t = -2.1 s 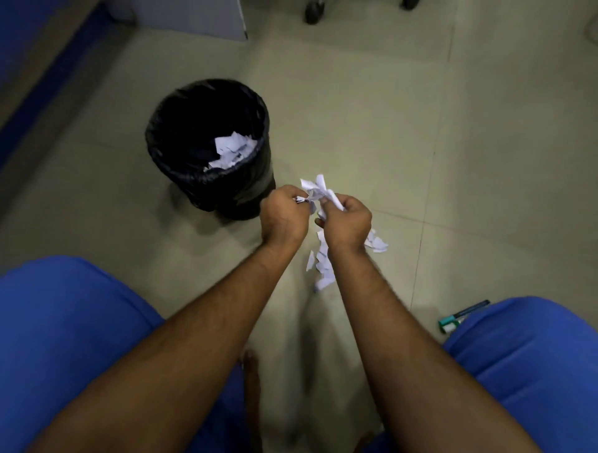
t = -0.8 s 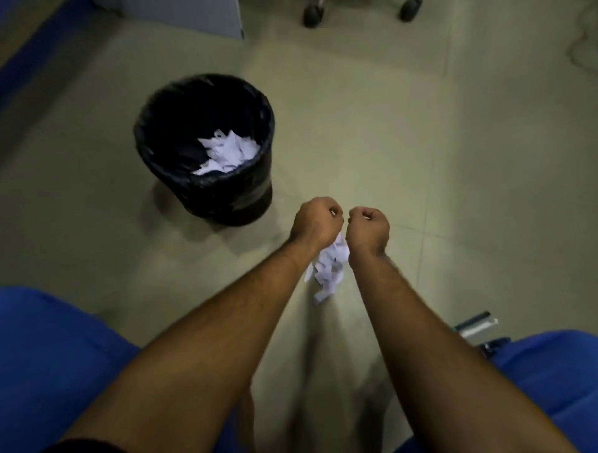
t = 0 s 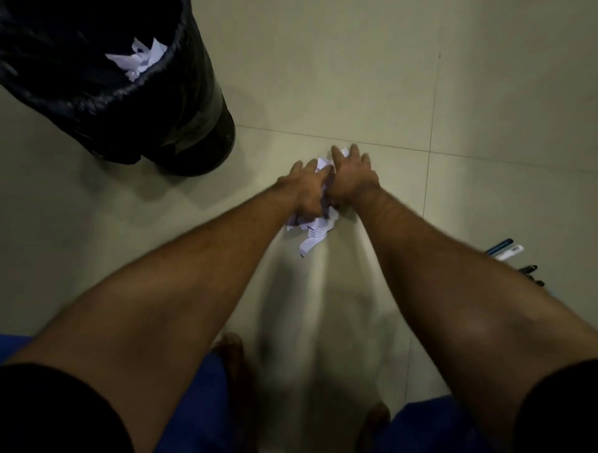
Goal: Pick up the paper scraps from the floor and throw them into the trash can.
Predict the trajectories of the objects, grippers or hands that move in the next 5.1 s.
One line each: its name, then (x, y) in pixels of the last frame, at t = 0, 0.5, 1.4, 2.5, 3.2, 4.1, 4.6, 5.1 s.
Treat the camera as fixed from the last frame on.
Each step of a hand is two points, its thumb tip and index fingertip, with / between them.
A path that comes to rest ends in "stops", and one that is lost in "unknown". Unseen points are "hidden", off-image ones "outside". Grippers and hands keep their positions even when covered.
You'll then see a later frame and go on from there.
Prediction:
bunch of white paper scraps: (322, 191) (316, 221) (287, 110) (142, 61) stops
bunch of white paper scraps: hidden hidden (298, 222) (298, 222) (298, 222) (306, 212) (308, 217) (331, 180)
left hand: (317, 217)/(325, 160) (311, 236)/(315, 213) (262, 98)/(265, 94) outside (281, 176)/(279, 145) (301, 244)/(307, 199) (291, 216)/(295, 218) (284, 182)/(294, 174)
right hand: (326, 185)/(336, 149) (328, 236)/(332, 223) (280, 110)/(279, 104) outside (318, 193)/(335, 161) (317, 230)/(324, 201) (320, 217)/(313, 216) (335, 198)/(340, 202)

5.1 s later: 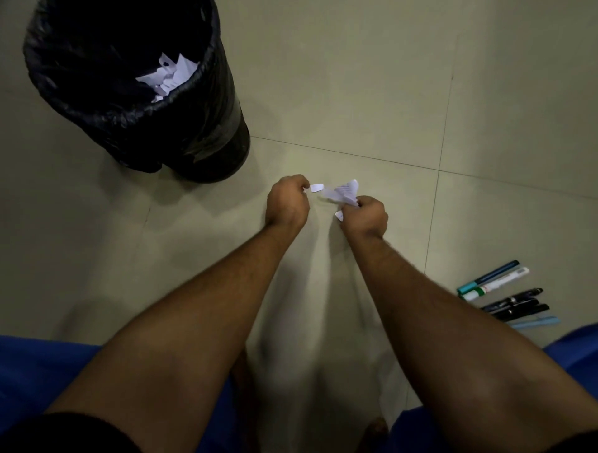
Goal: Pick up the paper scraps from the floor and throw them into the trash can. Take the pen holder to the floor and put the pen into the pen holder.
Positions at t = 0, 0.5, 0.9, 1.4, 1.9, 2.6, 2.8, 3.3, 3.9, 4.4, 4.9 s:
black trash can: (140, 84) (140, 84) (140, 84) (140, 84) (140, 84) (136, 63) (102, 60) (58, 45) (81, 72) stops
bunch of white paper scraps: (342, 195) (355, 200) (355, 205) (313, 173) (114, 1) (108, 63) hidden hidden hidden hidden hidden
left hand: (295, 194)/(305, 187) (319, 211)/(324, 194) (307, 209)/(310, 208) (281, 176)/(283, 170) (100, 34)/(113, 32) (101, 99)/(80, 105) (52, 76)/(41, 91) outside unknown
right hand: (344, 212)/(349, 216) (348, 214)/(351, 220) (347, 223)/(348, 223) (301, 193)/(301, 186) (124, 36)/(126, 50) (150, 91)/(171, 59) (93, 70)/(111, 42) (26, 68)/(29, 28) unknown

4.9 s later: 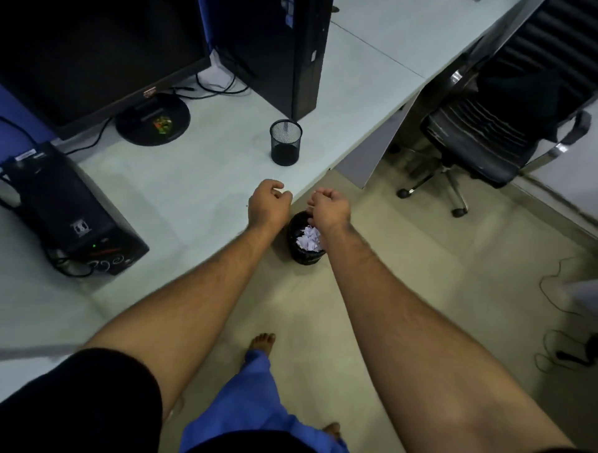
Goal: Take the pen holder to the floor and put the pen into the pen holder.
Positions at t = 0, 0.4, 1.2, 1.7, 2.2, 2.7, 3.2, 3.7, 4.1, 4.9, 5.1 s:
black mesh pen holder: (286, 143) (287, 144) (369, 213) (450, 369) (437, 452) (427, 437) (431, 449) (430, 450) (431, 446) stops
light blue pen: (409, 419) (409, 419) (409, 419) (409, 419) (409, 419) (409, 419) (423, 432) (448, 439) (444, 447) outside outside
slim black pen: (412, 416) (412, 416) (412, 416) (412, 416) (412, 416) (412, 416) (412, 416) hidden hidden (429, 426) (444, 432)
left hand: (287, 194)/(282, 187) (291, 149)/(257, 131) (383, 228)/(367, 197) (481, 403)/(468, 362) (429, 422)/(430, 423) (412, 427)/(409, 421) (413, 428)/(412, 424) (445, 434)/(445, 434) (436, 435)/(438, 435) (431, 425)/(427, 423) (443, 429)/(442, 427)
right hand: (315, 198)/(314, 193) (299, 151)/(301, 152) (389, 233)/(392, 230) (468, 409)/(483, 402) (436, 444)/outside (420, 428)/(438, 448) (423, 438)/outside (423, 443)/outside (423, 441)/outside (420, 440)/outside (420, 437)/outside

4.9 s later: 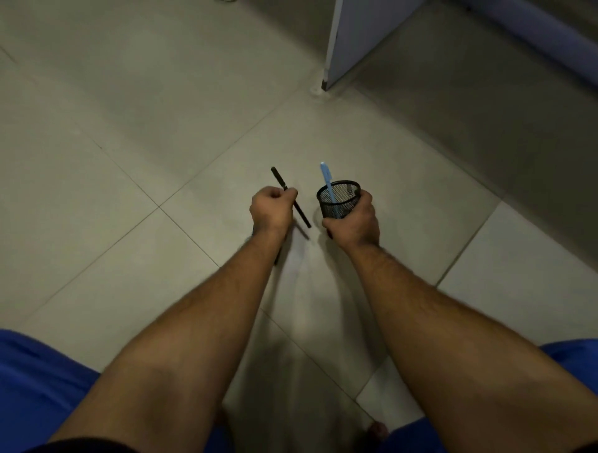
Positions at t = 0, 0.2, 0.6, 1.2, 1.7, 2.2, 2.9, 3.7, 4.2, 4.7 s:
black mesh pen holder: (338, 204) (335, 202) (331, 203) (328, 203) (334, 206) (335, 198) (340, 207) (317, 212) (333, 205) (323, 204)
slim black pen: (291, 197) (295, 172) (298, 170) (296, 189) stops
black pen: (271, 207) (271, 207) (271, 207) (271, 207) (291, 190) (324, 185) stops
black pen with silver trim: (273, 215) (273, 215) (273, 215) (273, 215) hidden hidden (304, 176) (322, 200) stops
white marker with green cap: (261, 212) (261, 212) (261, 212) (261, 212) hidden hidden hidden (265, 216) (312, 200) (297, 180)
left hand: (294, 191)/(292, 198) (296, 168)/(295, 171) (301, 160)/(301, 163) (282, 221)/(279, 224) (296, 190)/(293, 197) (306, 180)/(307, 184) (307, 168)/(301, 172) (264, 232)/(258, 227) (299, 195)/(303, 188) (256, 203)/(252, 196)
right hand: (323, 218)/(356, 194) (317, 216)/(353, 192) (311, 218)/(347, 193) (310, 219)/(344, 193) (317, 219)/(348, 197) (319, 214)/(347, 191) (323, 221)/(355, 197) (305, 230)/(331, 202) (316, 221)/(347, 197) (307, 223)/(333, 195)

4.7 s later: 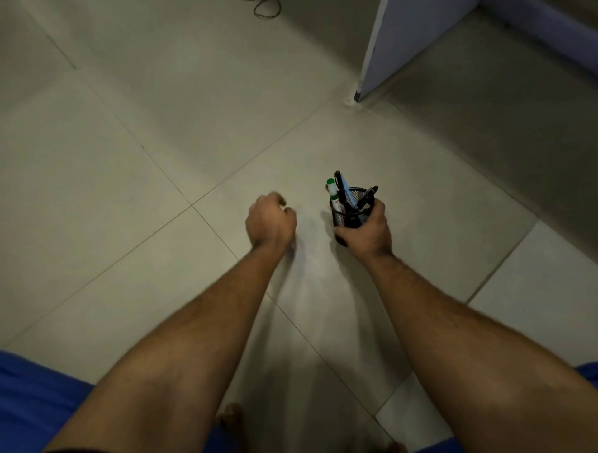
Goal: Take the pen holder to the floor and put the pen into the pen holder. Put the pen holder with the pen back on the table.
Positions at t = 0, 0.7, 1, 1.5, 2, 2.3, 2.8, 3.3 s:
black mesh pen holder: (352, 211) (360, 203) (351, 201) (357, 197) outside hidden hidden hidden
dark blue pen with teal cap: hidden (321, 184) (324, 197) (360, 166) (360, 166) (360, 166) hidden hidden
left hand: (287, 206)/(282, 199) (307, 201)/(304, 200) (320, 200)/(321, 194) (312, 183)/(309, 177) outside unknown
right hand: (335, 229)/(363, 203) (343, 218)/(373, 196) (334, 219)/(364, 194) (333, 211)/(370, 187) unknown

